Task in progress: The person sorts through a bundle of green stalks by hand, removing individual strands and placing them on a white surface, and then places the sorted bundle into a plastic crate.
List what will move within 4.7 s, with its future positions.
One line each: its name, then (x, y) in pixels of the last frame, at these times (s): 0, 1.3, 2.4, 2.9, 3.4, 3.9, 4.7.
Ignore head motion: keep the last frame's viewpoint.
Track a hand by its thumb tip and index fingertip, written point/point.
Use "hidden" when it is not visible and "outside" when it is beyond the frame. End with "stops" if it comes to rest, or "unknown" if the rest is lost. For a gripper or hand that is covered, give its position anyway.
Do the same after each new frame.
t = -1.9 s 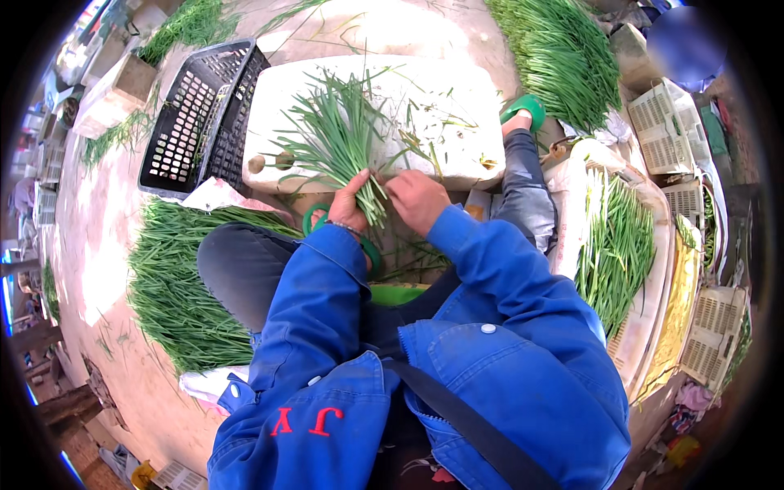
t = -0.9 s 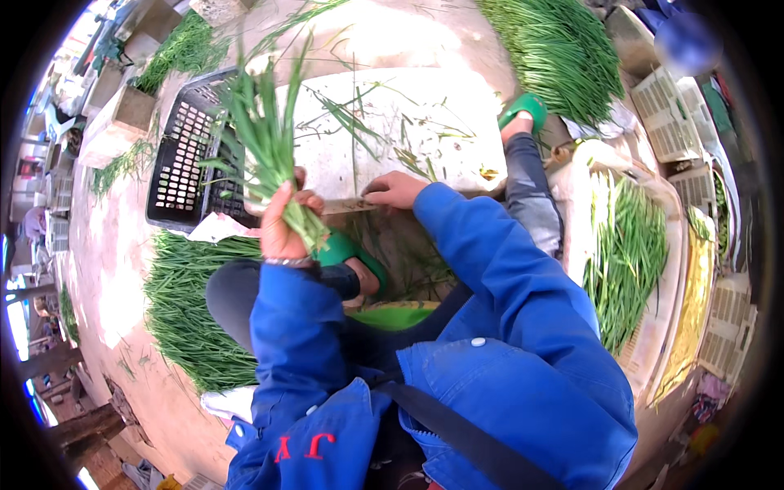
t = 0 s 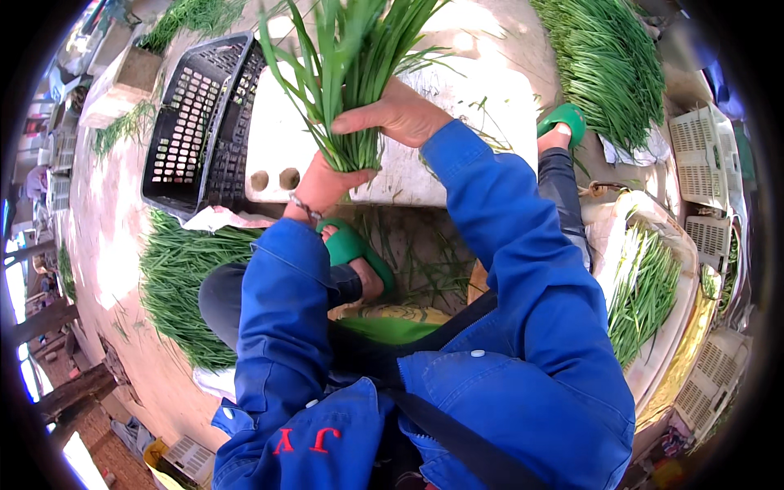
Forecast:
bundle of green stalks: (352, 86) (332, 176) (336, 192) (348, 203) (341, 212) (339, 219) (364, 224)
left hand: (374, 174)/(369, 153) (367, 254)/(374, 222) (375, 265)/(380, 235) (380, 272)/(380, 249) (370, 272)/(373, 251) (372, 285)/(378, 262) (384, 289)/(391, 266)
right hand: (340, 126)/(323, 92) (345, 224)/(345, 189) (396, 314)/(391, 293) (391, 211)/(402, 172) (576, 277)/(595, 218) (403, 260)/(393, 221) (350, 202)/(366, 160)

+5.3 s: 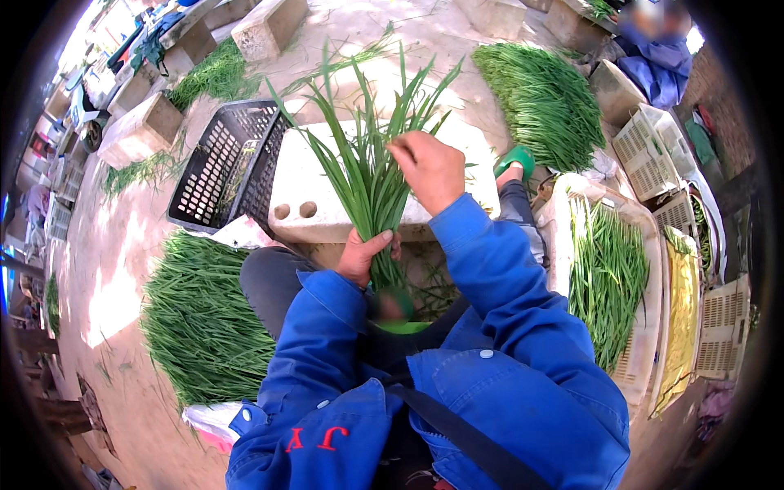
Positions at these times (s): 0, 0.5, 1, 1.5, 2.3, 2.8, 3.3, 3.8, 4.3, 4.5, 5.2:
bundle of green stalks: (374, 190) (385, 194) (382, 193) (387, 197) (412, 192) (411, 202) (406, 201) (415, 174) (399, 160) (392, 157) (348, 174)
left hand: (388, 233)/(391, 228) (397, 239)/(397, 235) (391, 237)/(395, 231) (397, 248)/(400, 239) (410, 248)/(412, 240) (407, 253)/(409, 247) (407, 249)/(408, 244) (389, 222)/(391, 209) (360, 206)/(362, 186) (347, 202)/(354, 175) (281, 208)/(304, 172)
right hand: (394, 148)/(398, 143) (412, 147)/(415, 147) (464, 237)/(458, 227) (430, 204)/(421, 196) (432, 144)/(442, 135) (436, 149)/(443, 142) (428, 134)/(434, 126) (546, 230)/(541, 220) (506, 152)/(504, 127) (516, 139)/(515, 143) (498, 150)/(495, 141)

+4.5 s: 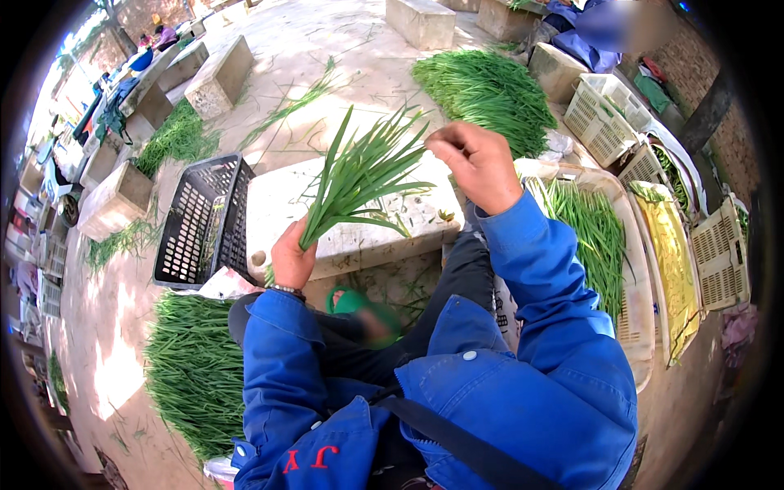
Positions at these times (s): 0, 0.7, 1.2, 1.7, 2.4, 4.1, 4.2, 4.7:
bundle of green stalks: (345, 187) (307, 211) (308, 215) (298, 219) (306, 222) stops
left hand: (313, 237)/(314, 211) (255, 252)/(267, 216) (258, 252)/(272, 217) (249, 256)/(261, 220) (254, 254)/(272, 221) (258, 258)/(273, 224) stops
right hand: (441, 143)/(442, 147) (431, 158)/(429, 150) (466, 159)/(462, 176) (432, 202)/(425, 215) (375, 221)/(373, 217) (416, 209)/(421, 221) (414, 212)/(416, 222) (365, 217)/(367, 209)

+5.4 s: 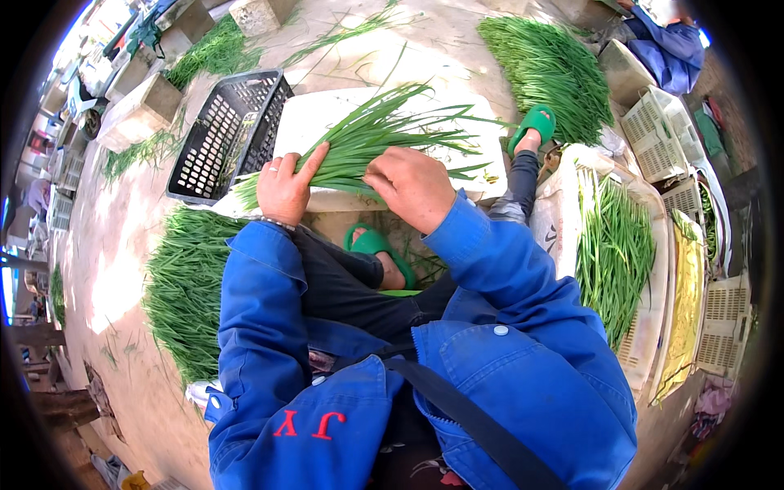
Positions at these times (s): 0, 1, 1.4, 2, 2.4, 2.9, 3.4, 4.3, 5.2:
bundle of green stalks: (353, 149) (357, 156) (340, 167) (275, 287) (275, 282) (275, 280) (279, 280) stops
left hand: (297, 173)/(325, 144) (294, 185)/(319, 149) (275, 192)/(302, 159) (224, 312)/(242, 286) (225, 308)/(242, 281) (228, 308)/(245, 280) (229, 305)/(248, 278) (229, 303)/(249, 276) (233, 301)/(254, 275)
right hand: (368, 182)/(375, 173) (449, 99)/(452, 87) (497, 77)/(488, 85) (352, 211)/(352, 205) (331, 223)/(325, 219) (321, 235)/(322, 230) (341, 207)/(343, 218) (324, 220)/(325, 218) (364, 192)/(368, 197)

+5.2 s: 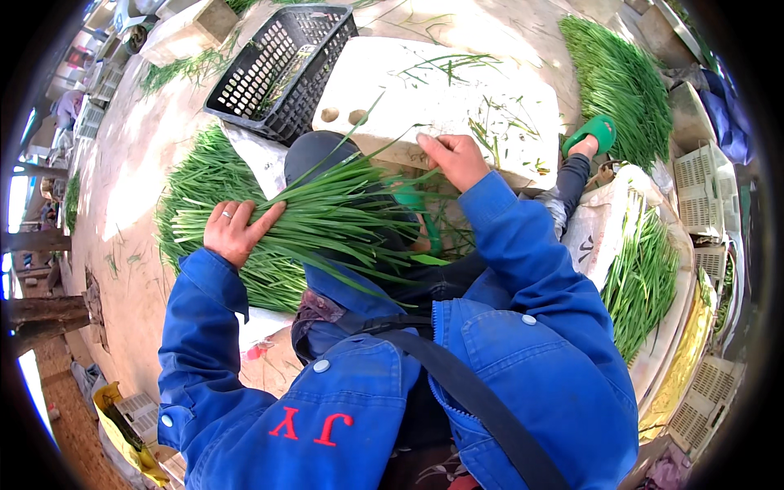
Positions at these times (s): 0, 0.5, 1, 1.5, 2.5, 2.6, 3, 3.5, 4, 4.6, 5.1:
bundle of green stalks: (311, 209) (312, 210) (310, 210) (309, 211) (302, 217) (301, 215) (302, 216) (301, 218) (300, 217) (325, 198) (331, 206)
left hand: (252, 224)/(281, 201) (251, 224)/(280, 201) (251, 224)/(281, 201) (251, 226)/(281, 202) (243, 231)/(268, 207) (243, 231)/(268, 206) (243, 233)/(269, 207) (241, 235)/(268, 208) (240, 232)/(268, 206) (293, 253)/(299, 240) (308, 258)/(313, 250)
right hand: (420, 143)/(421, 150) (376, 180)/(374, 172) (365, 203)/(363, 197) (359, 207)/(362, 200) (378, 193)/(376, 190) (366, 196)/(365, 190) (360, 206)/(360, 197) (391, 239)/(389, 239) (409, 221)/(405, 223) (481, 170)/(478, 165) (505, 137)/(499, 137)

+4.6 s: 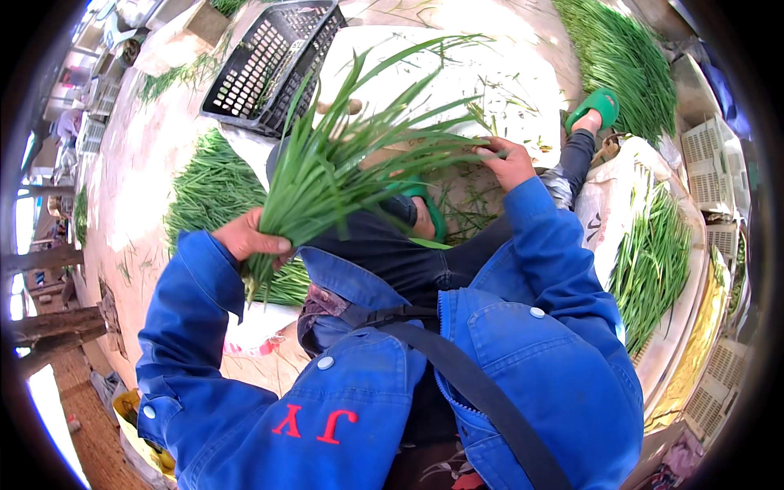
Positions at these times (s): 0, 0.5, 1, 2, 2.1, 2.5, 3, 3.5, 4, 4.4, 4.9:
bundle of green stalks: (318, 190) (327, 197) (328, 193) (328, 194) (328, 194) (325, 195) (322, 196) (323, 196) (330, 190) (336, 187) (341, 185)
left hand: (289, 247)/(296, 233) (307, 251)/(312, 242) (309, 250)/(313, 243) (307, 250)/(313, 243) (307, 249)/(313, 243) (304, 248)/(313, 240) (302, 250)/(311, 240) (306, 249)/(313, 241) (316, 241)/(323, 237) (317, 243)/(328, 232) (319, 238)/(331, 234)
right hand: (480, 151)/(476, 146) (499, 115)/(494, 115) (401, 131)/(401, 125) (402, 149)/(397, 143) (400, 150)/(396, 145) (445, 103)/(438, 113) (441, 144)/(438, 144) (445, 123)/(442, 138) (394, 163)/(390, 157) (380, 174)/(375, 164) (392, 145)/(390, 147)

